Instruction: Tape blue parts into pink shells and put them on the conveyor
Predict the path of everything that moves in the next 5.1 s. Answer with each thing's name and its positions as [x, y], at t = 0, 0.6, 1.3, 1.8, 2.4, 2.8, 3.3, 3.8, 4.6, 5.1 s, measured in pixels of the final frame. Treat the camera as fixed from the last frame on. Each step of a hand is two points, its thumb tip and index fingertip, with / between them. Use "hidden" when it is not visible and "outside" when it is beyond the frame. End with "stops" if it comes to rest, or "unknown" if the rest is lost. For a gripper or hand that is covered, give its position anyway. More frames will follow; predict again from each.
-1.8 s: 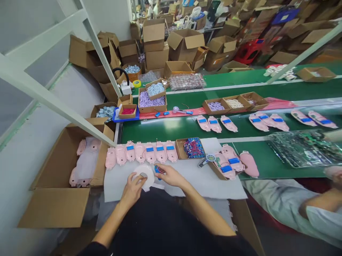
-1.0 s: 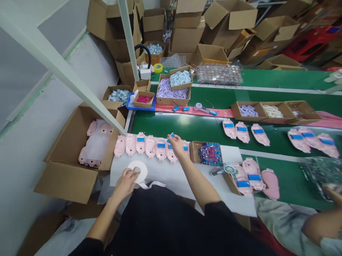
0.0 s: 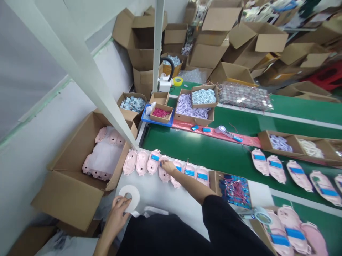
white tape roll: [129, 197] [137, 185] [171, 212] [171, 215] [165, 206] [167, 217] [166, 216] [168, 218] [121, 206] [116, 207]
blue battery with wires: hidden hidden hidden [225, 178] [204, 221] [202, 232] [203, 232] [186, 217] [147, 161] [141, 159]
left hand: [125, 210]/[132, 200] [135, 196]/[138, 187] [168, 224]/[172, 212] [167, 227]/[170, 215] [163, 220]/[169, 211] [162, 231]/[172, 222] [158, 228]/[170, 219] [156, 228]/[172, 221] [118, 220]/[124, 209] [110, 221]/[118, 209]
right hand: [166, 166]/[161, 162] [149, 201]/[145, 196] [229, 184]/[226, 179] [232, 184]/[226, 179] [213, 237]/[209, 211] [211, 234]/[199, 214] [197, 236]/[195, 217] [181, 231]/[178, 208] [147, 165]/[145, 159] [142, 160]/[139, 157]

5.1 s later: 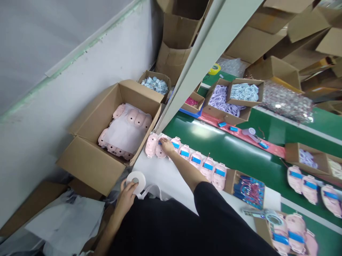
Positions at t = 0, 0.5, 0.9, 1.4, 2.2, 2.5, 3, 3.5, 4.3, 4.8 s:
white tape roll: [136, 182] [140, 167] [169, 161] [197, 186] [203, 195] [203, 198] [193, 196] [152, 192] [157, 170] [157, 170]
blue battery with wires: hidden hidden hidden hidden [239, 202] [222, 207] [208, 195] [202, 154] [204, 214] [200, 203]
left hand: [131, 193]/[138, 184] [139, 180]/[142, 171] [166, 173]/[173, 165] [196, 199]/[199, 189] [197, 206]/[210, 200] [195, 207]/[210, 203] [192, 208]/[201, 199] [151, 205]/[157, 194] [154, 165]/[153, 160] [151, 151]/[148, 150]
right hand: [164, 144]/[160, 141] [162, 149]/[161, 142] [176, 203]/[172, 203] [249, 192]/[250, 185] [260, 214]/[250, 198] [233, 214]/[222, 197] [216, 204]/[211, 189] [202, 159]/[200, 155] [202, 213]/[204, 210] [201, 206]/[201, 201]

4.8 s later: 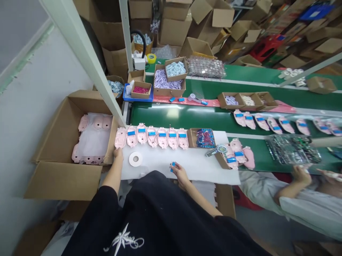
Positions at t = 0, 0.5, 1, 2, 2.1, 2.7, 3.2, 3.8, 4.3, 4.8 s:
blue battery with wires: [173, 166] [173, 163] [167, 170] [163, 168] [166, 165] [189, 123] [188, 110] stops
pink plastic shell: [121, 138] [146, 173] [158, 180] [162, 179] [164, 174] [187, 130] [187, 112] stops
left hand: [123, 145]/[121, 146] [134, 154]/[133, 151] [152, 155]/[155, 150] [159, 168]/[150, 150] [161, 164]/[155, 150] [173, 140]/[165, 133] [161, 152]/[159, 153] [158, 145]/[158, 146] [164, 146]/[160, 145] [164, 143]/[160, 142]
right hand: [171, 167]/[173, 164] [171, 170]/[168, 158] [163, 174]/[156, 166] [167, 169]/[158, 171] [169, 165]/[160, 167] [189, 139]/[186, 143] [189, 119]/[187, 123] [186, 145]/[181, 146] [177, 145]/[177, 146] [176, 142]/[177, 144]

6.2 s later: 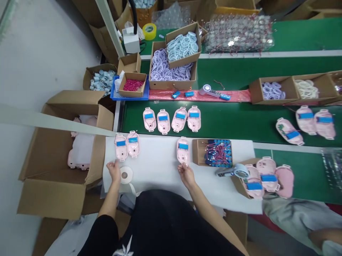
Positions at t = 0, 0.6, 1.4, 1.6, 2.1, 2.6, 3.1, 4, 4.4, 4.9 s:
white tape roll: [125, 175] [125, 175] [125, 175] [125, 175] [125, 175] [125, 175] [124, 176] [112, 171] [110, 208] [123, 207]
blue battery with wires: [121, 143] [121, 131] [147, 116] stops
pink plastic shell: [121, 147] [122, 134] [147, 119] stops
pink plastic shell: [134, 144] [134, 144] [134, 144] [132, 145] [128, 120] [138, 118] stops
pink plastic shell: [183, 151] [157, 149] [158, 140] [159, 146] [187, 163] [233, 114] [221, 117] [230, 116] stops
left hand: [117, 159]/[115, 161] [117, 143]/[118, 142] [136, 136]/[130, 131] [129, 151]/[128, 145] [125, 125]/[124, 122] [127, 143]/[126, 139] [119, 188]/[122, 176] [120, 177]/[117, 170] [126, 208]/[119, 205] [134, 213]/[129, 208]
right hand: [181, 162]/[182, 165] [159, 160]/[160, 163] [157, 153]/[159, 156] [160, 158]/[161, 162] [188, 179]/[188, 182] [233, 124]/[236, 127] [227, 129]/[228, 131] [146, 215]/[147, 212] [213, 162]/[215, 156] [210, 160]/[211, 157]

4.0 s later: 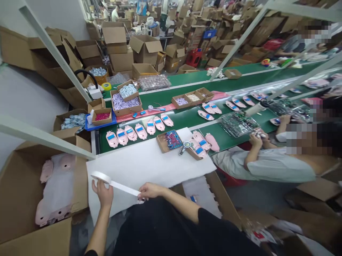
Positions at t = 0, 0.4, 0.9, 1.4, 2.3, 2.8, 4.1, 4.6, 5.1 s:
white tape roll: [101, 178] [106, 194] [117, 188] [133, 181] [135, 179] [125, 182] [127, 173] stops
blue battery with wires: hidden hidden hidden [157, 164] [146, 167] [150, 167] [171, 127] [176, 123] [157, 148]
left hand: [109, 181]/[105, 177] [119, 192]/[112, 189] [126, 191]/[121, 184] [128, 191]/[136, 181] [135, 190]/[141, 182] [132, 184]/[131, 179] unknown
right hand: [138, 198]/[139, 199] [171, 146]/[171, 143] [170, 146]/[170, 145] [156, 163]/[156, 158] [148, 164]/[149, 158] [148, 159]/[147, 162] [168, 124]/[169, 126] [172, 121]/[172, 122] [159, 148]/[157, 149]

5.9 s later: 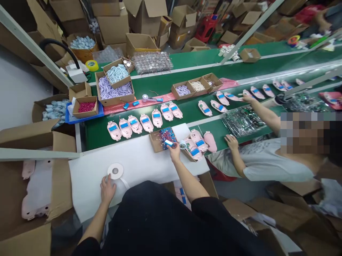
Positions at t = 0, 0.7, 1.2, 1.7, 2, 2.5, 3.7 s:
white tape roll: [115, 171] [116, 173] [111, 182] [108, 190] [109, 194] [112, 198] hidden
left hand: [113, 183]/[110, 175] [117, 181]/[118, 173] [118, 189]/[115, 182] [120, 195]/[113, 190] [119, 199]/[114, 196] [122, 204]/[118, 198] [98, 211]/[102, 212]
right hand: [167, 145]/[172, 143] [149, 175]/[150, 172] [123, 191]/[125, 193] [122, 196]/[124, 196] [123, 205]/[130, 206] [119, 195]/[122, 196] [141, 179]/[147, 181]

